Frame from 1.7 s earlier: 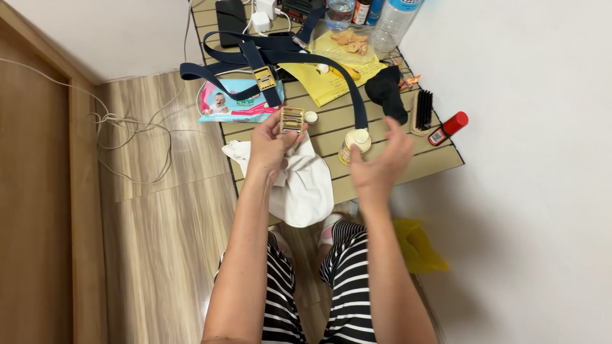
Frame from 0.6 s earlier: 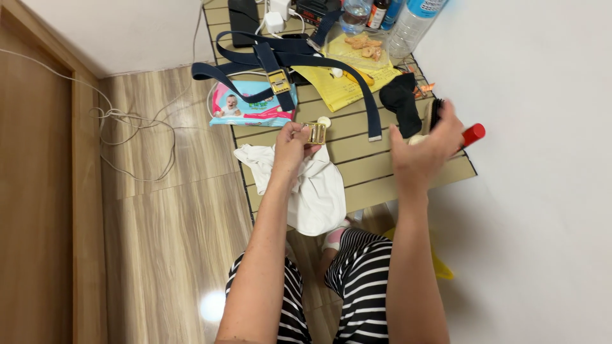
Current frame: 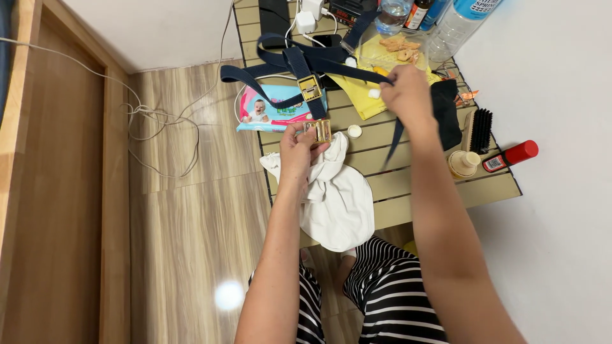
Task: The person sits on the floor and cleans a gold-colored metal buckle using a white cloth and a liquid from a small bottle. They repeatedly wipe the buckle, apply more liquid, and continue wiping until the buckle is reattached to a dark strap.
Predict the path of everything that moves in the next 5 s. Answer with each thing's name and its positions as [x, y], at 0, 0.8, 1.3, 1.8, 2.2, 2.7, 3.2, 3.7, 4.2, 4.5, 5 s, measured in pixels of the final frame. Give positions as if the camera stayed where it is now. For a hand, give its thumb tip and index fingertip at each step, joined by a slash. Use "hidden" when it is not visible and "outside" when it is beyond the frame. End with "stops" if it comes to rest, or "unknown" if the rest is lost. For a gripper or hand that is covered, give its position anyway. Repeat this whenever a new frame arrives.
gold metal buckle: [318, 131] [315, 139] [316, 142] [316, 141] [319, 137] [330, 148] [406, 195] [389, 193] hidden hidden hidden
navy strap without buckle: [349, 72] [457, 77] [386, 163] [362, 225] [386, 199] [428, 267] [460, 281] [488, 335] [492, 313] [480, 307] [395, 252]
left hand: [312, 128]/[312, 126] [316, 138]/[315, 121] [316, 139]/[316, 126] [316, 138]/[317, 126] [314, 135]/[319, 124] [326, 149]/[334, 134] [399, 193]/[410, 197] [379, 190]/[387, 194] [216, 136]/[236, 140] [305, 153]/[313, 146] [246, 112]/[259, 107]
right hand: [383, 82]/[389, 78] outside [417, 227]/[406, 199] [360, 104]/[369, 92] [355, 120]/[353, 117] [428, 232]/[423, 205] [448, 280]/[436, 251] [474, 328]/[465, 325] outside/[548, 339] [543, 327]/[523, 322] [509, 301]/[506, 295]

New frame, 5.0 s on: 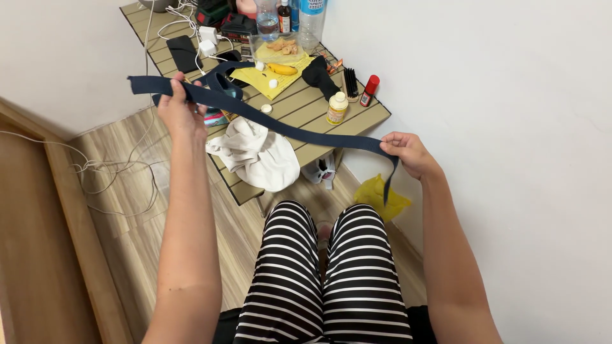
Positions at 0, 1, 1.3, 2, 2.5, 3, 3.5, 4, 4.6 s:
gold metal buckle: hidden hidden [93, 122] [19, 131] [17, 154] [12, 153] hidden hidden [64, 77]
navy strap without buckle: [296, 134] [237, 123] [239, 129] [205, 130] [196, 135] [190, 140] [235, 153] [241, 141] [255, 136]
left hand: [172, 80]/[180, 76] [94, 124]/[99, 117] [78, 128]/[82, 121] outside/[5, 131] outside/[2, 155] [1, 164]/outside [1, 151]/[20, 140] [46, 103]/[42, 96] [37, 56]/[47, 57]
right hand: [384, 147]/[383, 145] [357, 126]/[361, 127] [363, 140]/[359, 132] [366, 131]/[362, 125] [360, 118]/[363, 116] [363, 121]/[362, 115] [366, 152]/[369, 159] [373, 153]/[373, 163] [381, 169]/[378, 170]

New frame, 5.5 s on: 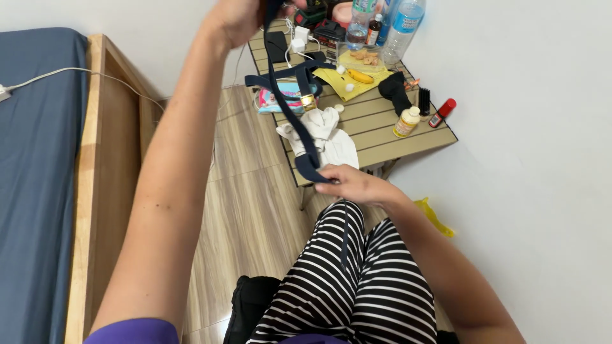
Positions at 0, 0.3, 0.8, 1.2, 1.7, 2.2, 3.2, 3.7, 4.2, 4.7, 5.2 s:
gold metal buckle: hidden hidden hidden hidden hidden [323, 78] [308, 39] [312, 59] [340, 64] hidden hidden
navy strap without buckle: [301, 132] [301, 161] [299, 165] [288, 164] [289, 164] [366, 141] [290, 183] [256, 175] [267, 211] [282, 216] [279, 224]
left hand: outside [338, 71]/[339, 82] [333, 102]/[326, 102] [282, 85]/[281, 86] [299, 78]/[297, 88] [317, 65]/[311, 87] [302, 29]/[312, 27] [307, 50]/[319, 51] [341, 48]/[350, 59] [336, 72]/[345, 75] [348, 86]/[352, 74]
right hand: [317, 187]/[316, 190] [342, 141]/[328, 139] [355, 134]/[348, 133] [362, 137]/[359, 134] [348, 172]/[350, 166] [313, 206]/[308, 201] outside [337, 258]/[331, 254] [350, 151]/[348, 133] [345, 127]/[342, 137] [348, 127]/[343, 137]

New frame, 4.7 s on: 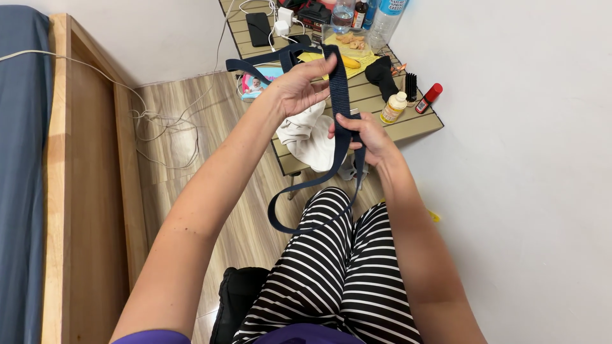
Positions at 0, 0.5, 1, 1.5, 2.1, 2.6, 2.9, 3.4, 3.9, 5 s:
gold metal buckle: hidden hidden hidden hidden [283, 33] hidden hidden hidden hidden [345, 145]
navy strap without buckle: [274, 205] [272, 213] [360, 213] [352, 208] [309, 206] [292, 200] [304, 144] [294, 112] [306, 157] [291, 272]
left hand: [331, 57]/[340, 60] [343, 73]/[347, 60] [297, 30]/[292, 16] [253, 15]/[253, 10] [276, 28]/[289, 20] [283, 10]/[282, 13] outside/[144, 4] [72, 52]/[75, 49] [137, 48]/[142, 50] [337, 135]/[345, 139]
right hand: [339, 115]/[336, 126] [343, 114]/[337, 125] [334, 146]/[329, 153] [343, 151]/[335, 141] [389, 161]/[385, 159] [432, 178]/[436, 172] [489, 171]/[500, 171] [507, 166]/[508, 160] [512, 179]/[506, 179] [351, 145]/[348, 136]

